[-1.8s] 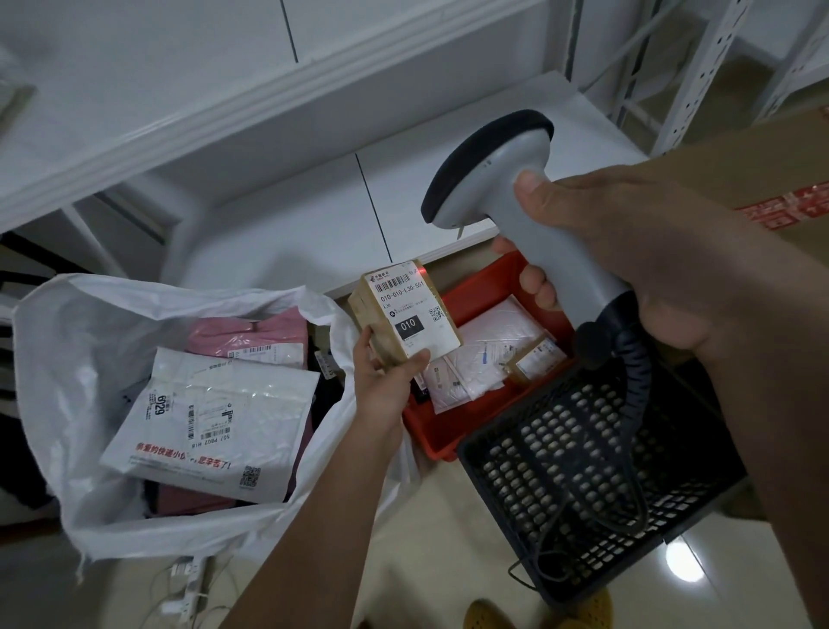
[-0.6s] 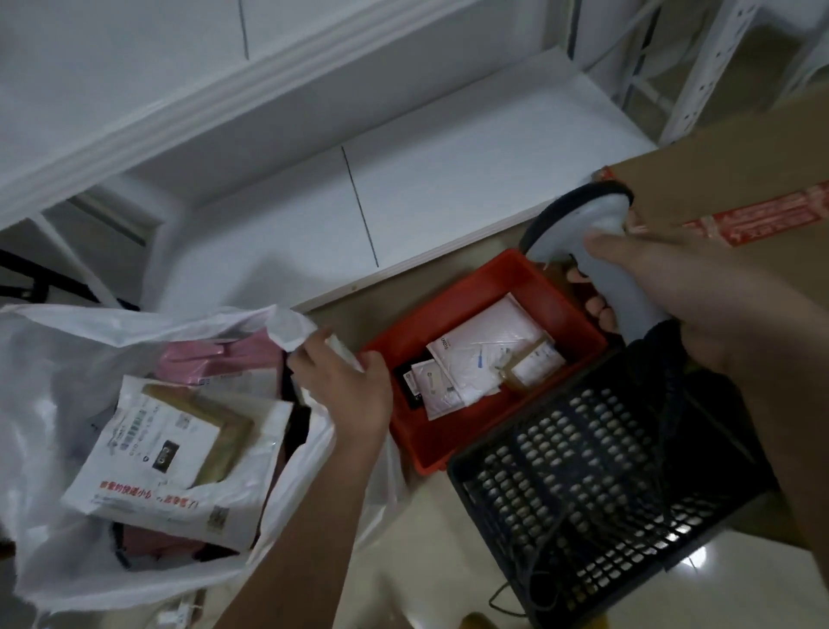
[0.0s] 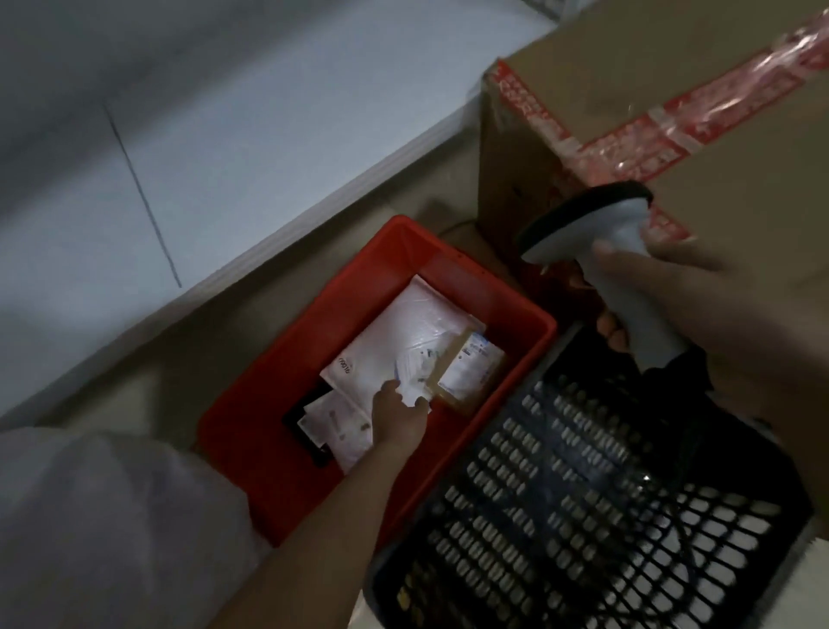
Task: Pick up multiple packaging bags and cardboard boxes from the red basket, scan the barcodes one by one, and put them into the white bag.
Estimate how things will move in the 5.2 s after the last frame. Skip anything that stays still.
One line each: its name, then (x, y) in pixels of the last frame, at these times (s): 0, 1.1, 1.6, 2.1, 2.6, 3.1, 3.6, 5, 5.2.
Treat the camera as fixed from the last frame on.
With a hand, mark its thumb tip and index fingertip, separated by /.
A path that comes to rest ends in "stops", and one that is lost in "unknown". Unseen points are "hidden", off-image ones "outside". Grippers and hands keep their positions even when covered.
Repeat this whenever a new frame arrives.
gray barcode scanner: (615, 272) (529, 312) hidden hidden hidden hidden hidden (461, 324) (459, 321)
cardboard box with blue-marked label: (466, 368) (391, 367) (276, 402) (28, 584) outside outside outside hidden outside
left hand: (423, 396)/(399, 381) (399, 402)/(384, 400) (314, 485)/(299, 459) outside unknown
right hand: (586, 242)/(574, 273) (516, 271)/(500, 314) unknown

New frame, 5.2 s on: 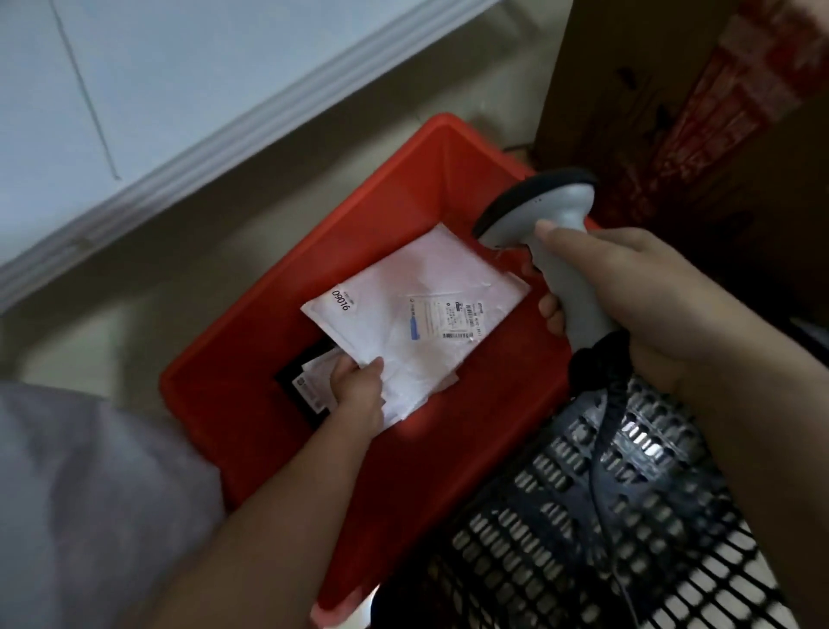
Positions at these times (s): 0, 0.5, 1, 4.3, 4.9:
large white bubble mailer 09016: (414, 318) (381, 329) hidden hidden hidden
left hand: (383, 364)/(377, 351) (291, 444)/(258, 368) unknown

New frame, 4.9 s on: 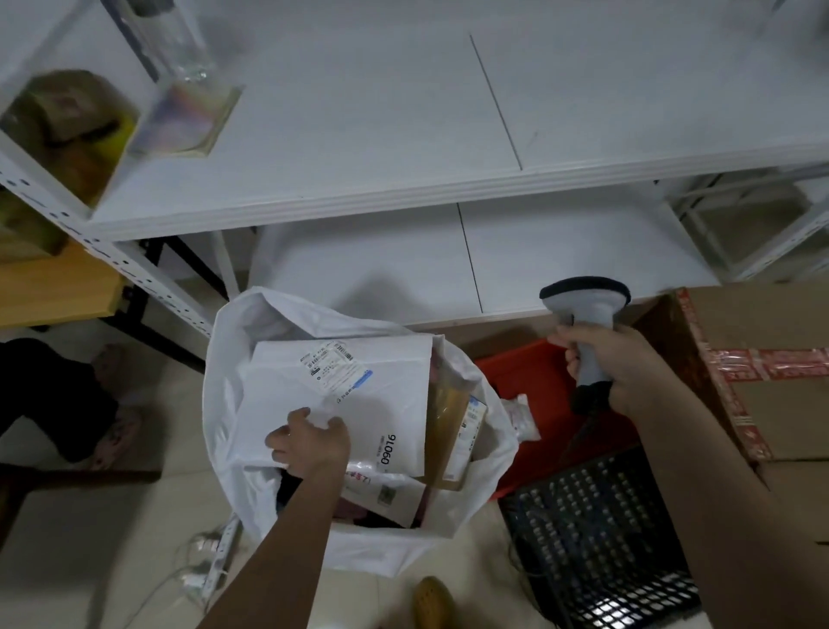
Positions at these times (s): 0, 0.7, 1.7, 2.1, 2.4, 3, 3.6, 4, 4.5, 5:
gray barcode scanner: (589, 324) (526, 429) (531, 368) (488, 350) (512, 346) (522, 370) (567, 381) (562, 430) (534, 460) (574, 438)
large white bubble mailer 09016: (337, 402) (345, 419) stops
large white woven bag: (356, 428) (361, 428) (366, 447) (361, 446) (357, 432) (361, 422) (368, 413) (369, 419) (368, 420) (383, 440)
left hand: (330, 420)/(304, 413) (342, 529)/(330, 546) (272, 433)/(252, 421) (329, 323)/(339, 303) (324, 308)/(335, 303) (330, 266)/(335, 262) (533, 460)/(504, 431) (482, 469)/(488, 482) (402, 466)/(409, 461) (328, 552)/(332, 573)
right hand: (551, 335)/(553, 336) (491, 428)/(518, 427) (508, 391)/(519, 391) (469, 370)/(495, 359) (495, 369)/(522, 350) (498, 388)/(522, 383) (541, 393)/(549, 389) (537, 442)/(541, 444) (498, 464)/(506, 467) (529, 445)/(555, 458)

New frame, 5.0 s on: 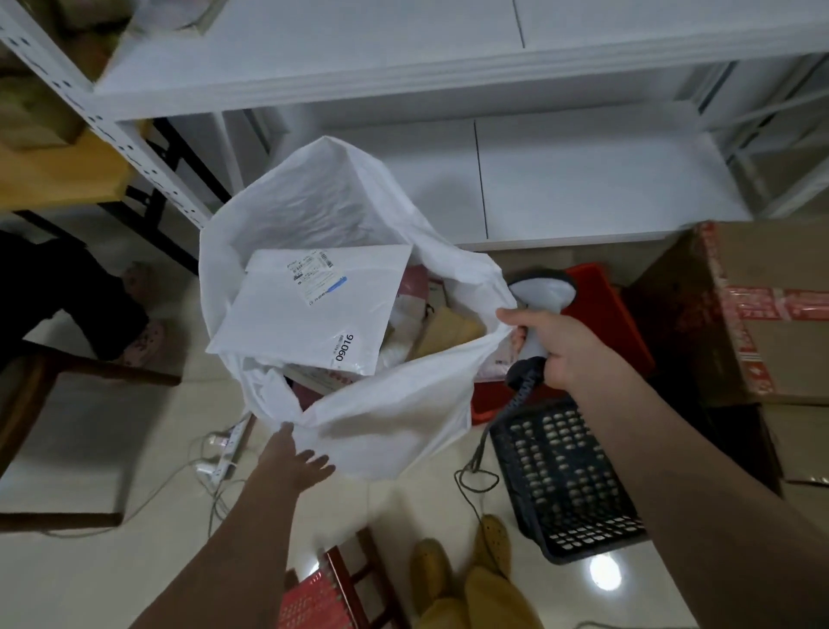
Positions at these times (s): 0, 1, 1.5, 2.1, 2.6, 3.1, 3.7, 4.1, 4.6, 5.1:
gray barcode scanner: (538, 309) (519, 197) (445, 213) (441, 138) (457, 134) (471, 138) (484, 158) (560, 192) (758, 295) (625, 331)
large white woven bag: (354, 311) (340, 298) (345, 297) (302, 260) (304, 260) (298, 259) (294, 261) (280, 341) stops
left hand: (300, 415)/(307, 440) (142, 291)/(139, 280) (206, 285)/(211, 305) (114, 229)/(124, 242) (135, 212)/(138, 232) (120, 222)/(111, 240) (358, 242)/(351, 244) (436, 193)/(412, 213) (578, 276)/(577, 288) (503, 356)/(491, 346)
right hand: (493, 318)/(515, 327) (487, 225)/(499, 221) (424, 233)/(436, 237) (417, 178)/(430, 172) (429, 171)/(440, 162) (445, 178)/(452, 171) (467, 193)/(470, 183) (533, 218)/(544, 216) (722, 310)/(744, 308) (607, 333)/(611, 332)

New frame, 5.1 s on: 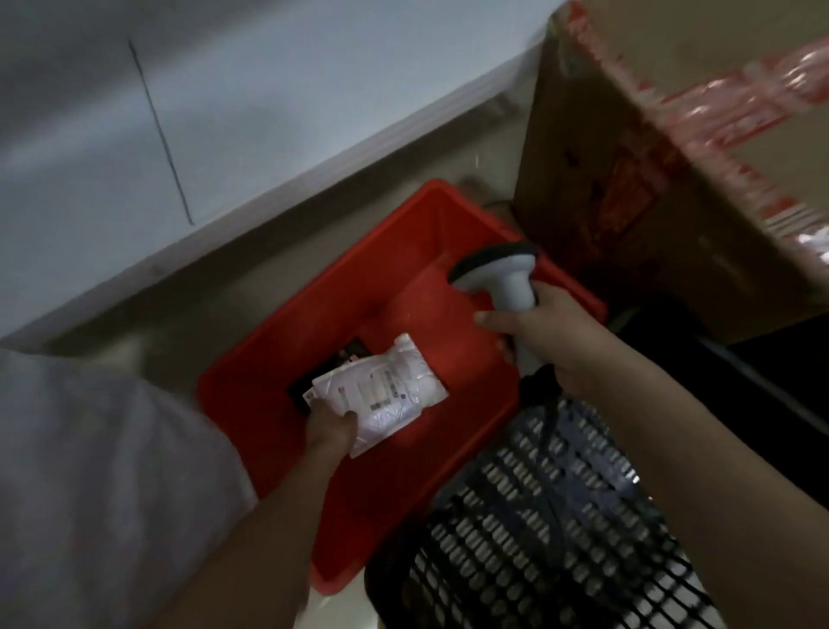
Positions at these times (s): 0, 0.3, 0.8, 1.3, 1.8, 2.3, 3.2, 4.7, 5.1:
gray barcode scanner: (508, 293) (461, 314) (485, 292) hidden hidden hidden hidden hidden hidden
small white bubble mailer: (378, 393) (378, 394) (371, 350) (364, 271) hidden hidden outside outside outside
left hand: (350, 417)/(331, 403) (377, 414)/(350, 420) (338, 378)/(338, 364) outside unknown
right hand: (473, 316)/(485, 307) (440, 328)/(447, 317) (445, 322)/(468, 301) unknown

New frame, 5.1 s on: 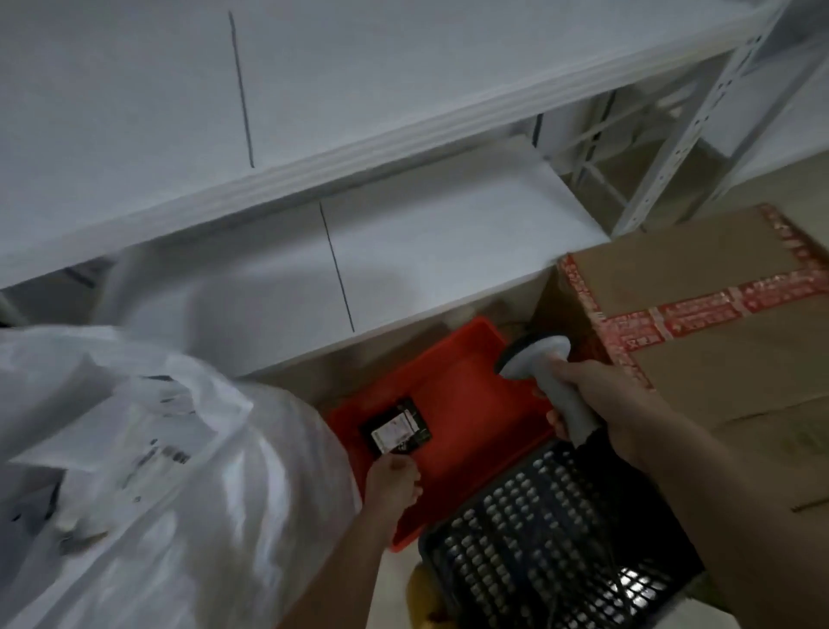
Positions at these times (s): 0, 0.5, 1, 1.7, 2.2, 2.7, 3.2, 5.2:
gray barcode scanner: (551, 376) (488, 395) (483, 398) (565, 363) (711, 288) (721, 262) hidden outside
small black pouch: (395, 431) (403, 427) (405, 425) (466, 359) (558, 314) (408, 321) (153, 364) outside
left hand: (410, 462)/(414, 463) (398, 445)/(390, 448) (399, 442)/(389, 441) (454, 408)/(448, 400) (470, 385)/(378, 335) (345, 437)/(338, 398) (158, 472)/(132, 490) outside
right hand: (541, 357)/(533, 385) (484, 380)/(479, 398) (480, 386)/(473, 403) (526, 355)/(545, 366) (624, 322)/(657, 317) (667, 250)/(642, 276) unknown

